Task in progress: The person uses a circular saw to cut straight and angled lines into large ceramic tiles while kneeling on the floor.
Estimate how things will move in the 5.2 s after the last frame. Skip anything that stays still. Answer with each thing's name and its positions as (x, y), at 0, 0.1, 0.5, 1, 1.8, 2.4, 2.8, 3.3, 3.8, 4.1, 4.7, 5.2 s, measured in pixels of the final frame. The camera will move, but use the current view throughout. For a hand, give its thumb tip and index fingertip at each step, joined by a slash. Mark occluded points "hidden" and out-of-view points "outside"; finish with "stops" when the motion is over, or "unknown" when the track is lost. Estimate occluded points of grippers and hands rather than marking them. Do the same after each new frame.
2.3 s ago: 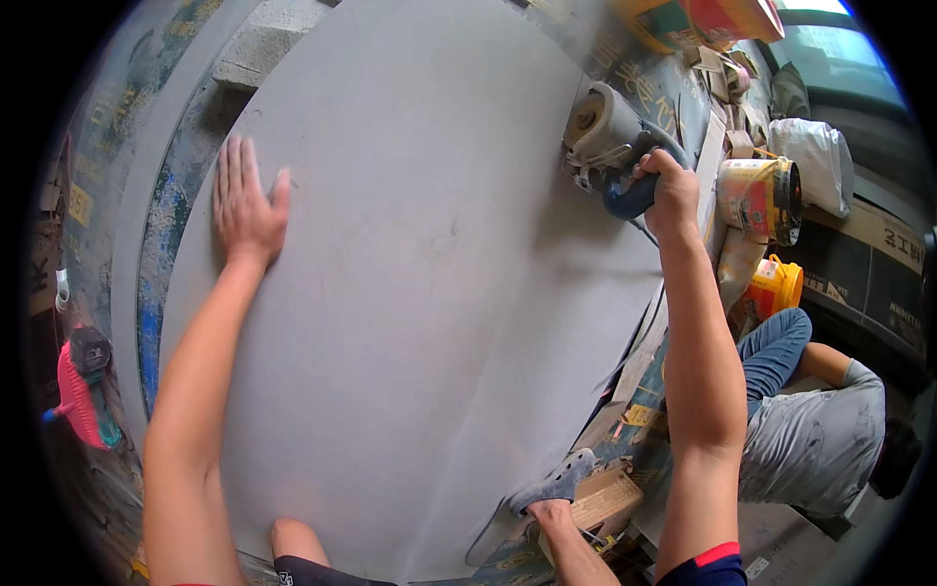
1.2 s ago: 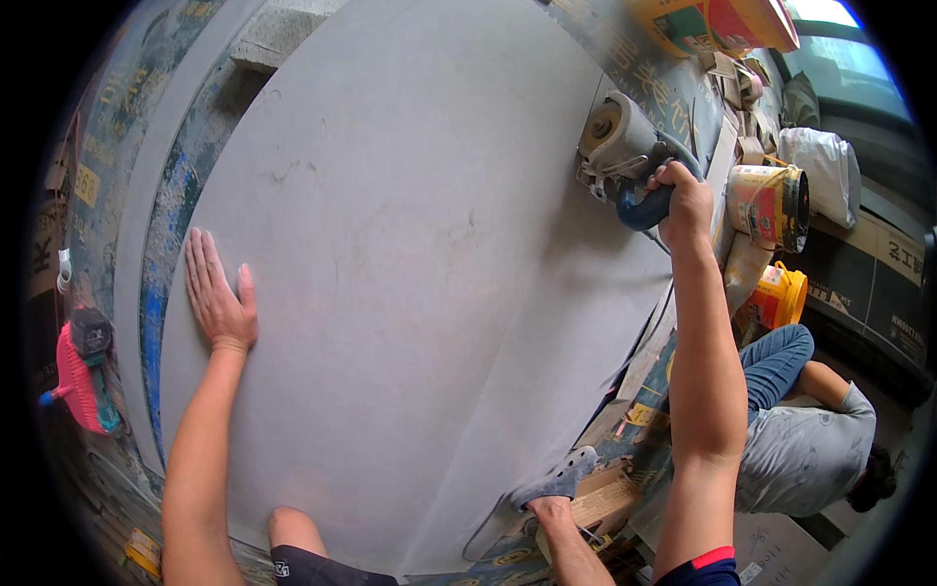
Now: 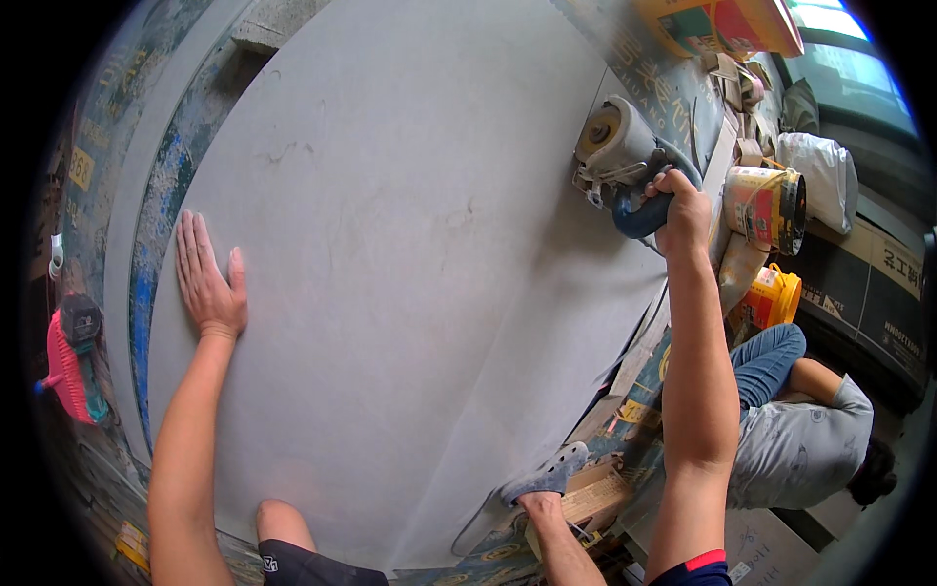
grey handheld circular saw with blue handle: (627, 161) (625, 162) (625, 165) (623, 172) (620, 179) (619, 186) (617, 190) (616, 196) (614, 201) (612, 205) (610, 212) (608, 217)
right hand: (661, 177)/(661, 171) (660, 178)/(661, 172) (659, 182)/(662, 176) (659, 187)/(661, 180) (659, 193)/(660, 195) (659, 199)/(660, 201) (654, 208)/(657, 197) (655, 211)/(656, 210) (653, 218)/(654, 209) (654, 219)/(653, 220) (651, 229)/(650, 221) (649, 234)/(650, 226)

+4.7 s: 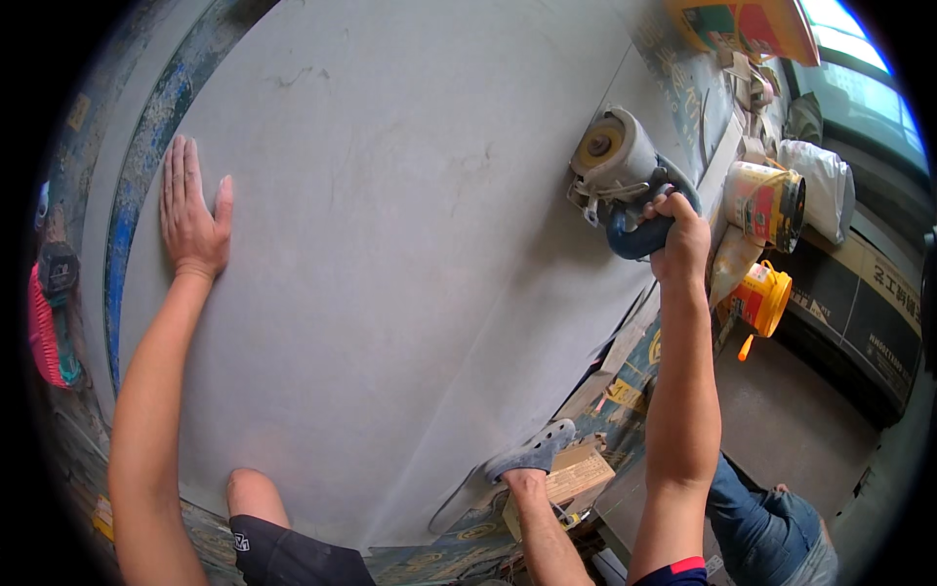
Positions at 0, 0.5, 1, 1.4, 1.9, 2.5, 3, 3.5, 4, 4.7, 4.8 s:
grey handheld circular saw with blue handle: (624, 179) (622, 183) (619, 189) (618, 191) (617, 194) (613, 201) (610, 207) (608, 213) (607, 219) (602, 226) (602, 227)
right hand: (664, 200)/(664, 192) (662, 205)/(663, 197) (661, 206)/(663, 206) (659, 213)/(660, 205) (657, 217)/(658, 209) (656, 219)/(656, 220) (653, 229)/(653, 223) (651, 231)/(651, 233) (646, 238)/(647, 234) (646, 243)/(642, 247) (645, 245)/(641, 247)

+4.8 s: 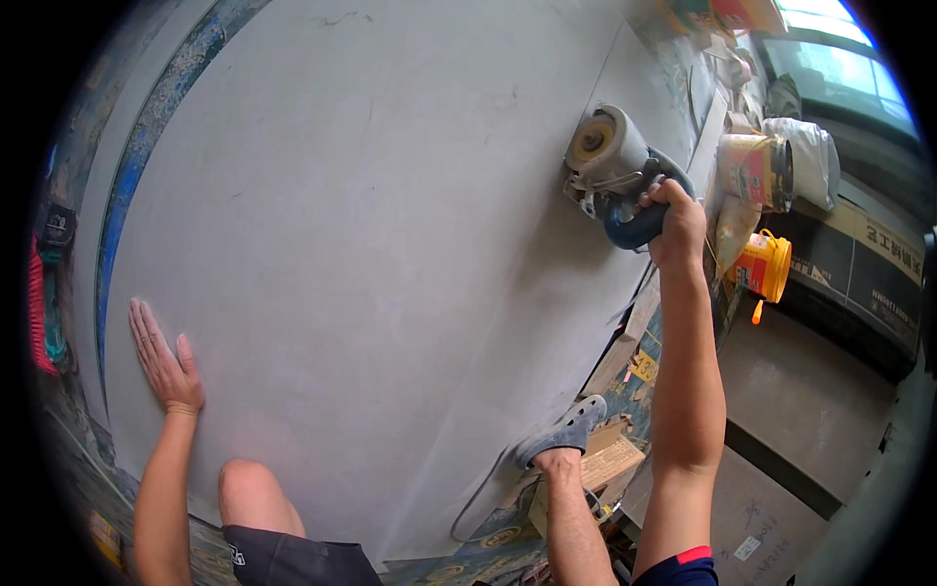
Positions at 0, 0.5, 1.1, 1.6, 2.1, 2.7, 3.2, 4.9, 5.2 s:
grey handheld circular saw with blue handle: (618, 171) (614, 176) (614, 182) (611, 187) (608, 193) (606, 200) (604, 204) (600, 218) (598, 219)
right hand: (659, 184)/(657, 186) (657, 186)/(656, 189) (652, 194)/(653, 190) (653, 200)/(650, 203) (649, 208)/(650, 204) (646, 215)/(646, 209) (645, 221)/(646, 215) (643, 229)/(642, 233) (644, 231)/(643, 235)

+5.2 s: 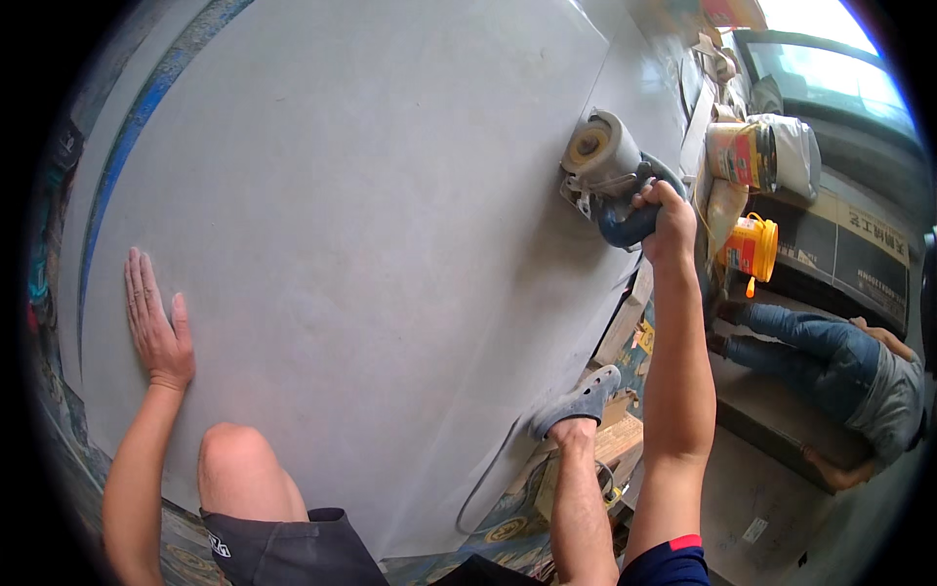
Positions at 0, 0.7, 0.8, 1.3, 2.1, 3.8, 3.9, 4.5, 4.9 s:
grey handheld circular saw with blue handle: (611, 176) (609, 185) (609, 187) (607, 190) (604, 193) (596, 208) (596, 208) (594, 213) (594, 221)
right hand: (651, 185)/(651, 189) (646, 199)/(649, 194) (648, 199)/(647, 199) (649, 201)/(647, 204) (646, 204)/(644, 207) (638, 220)/(637, 221) (638, 221)/(637, 221) (636, 228)/(636, 225) (637, 235)/(638, 234)

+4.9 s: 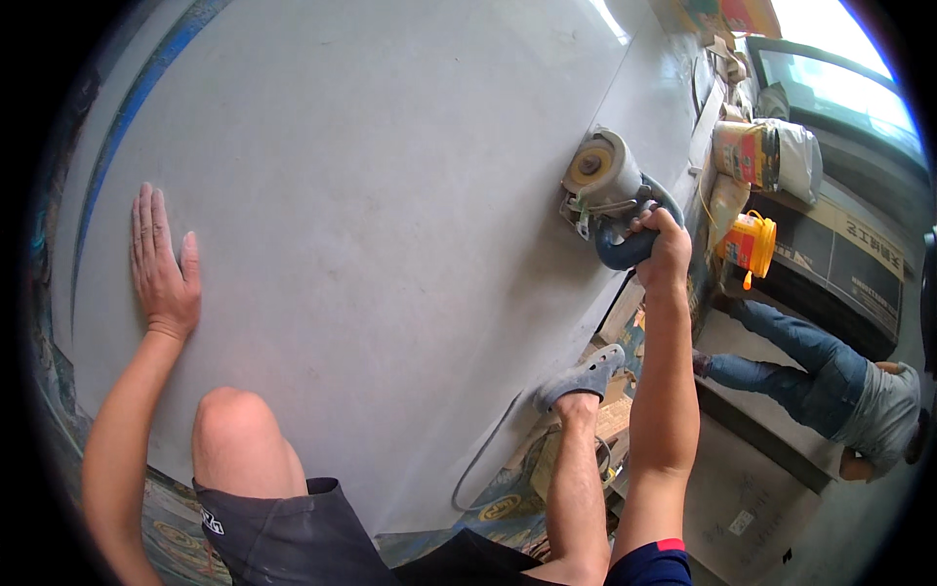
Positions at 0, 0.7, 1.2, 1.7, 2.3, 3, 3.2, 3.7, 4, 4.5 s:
grey handheld circular saw with blue handle: (611, 196) (607, 201) (605, 204) (603, 211) (601, 216) (598, 224) (597, 228) (595, 231) (594, 235) (592, 240)
right hand: (650, 212)/(651, 211) (646, 219)/(647, 215) (643, 224)/(644, 221) (643, 231)/(642, 227) (641, 235)/(642, 233) (636, 247)/(638, 240) (635, 251)/(637, 238) (634, 256)/(636, 249) (633, 261)/(634, 253) (630, 268)/(632, 260)

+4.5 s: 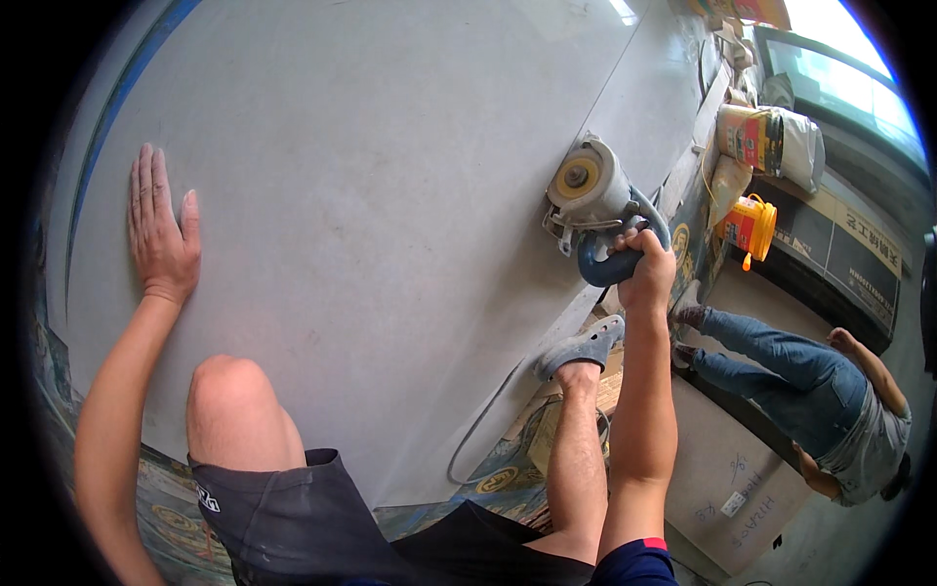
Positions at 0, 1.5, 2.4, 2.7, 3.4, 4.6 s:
grey handheld circular saw with blue handle: (597, 207) (591, 226) (587, 233) (586, 236) (581, 241) (579, 250)
right hand: (635, 235)/(637, 227) (629, 256)/(632, 245) (624, 265)/(626, 252) (623, 268)/(624, 258) (618, 275)/(621, 265) (615, 286)/(617, 271)

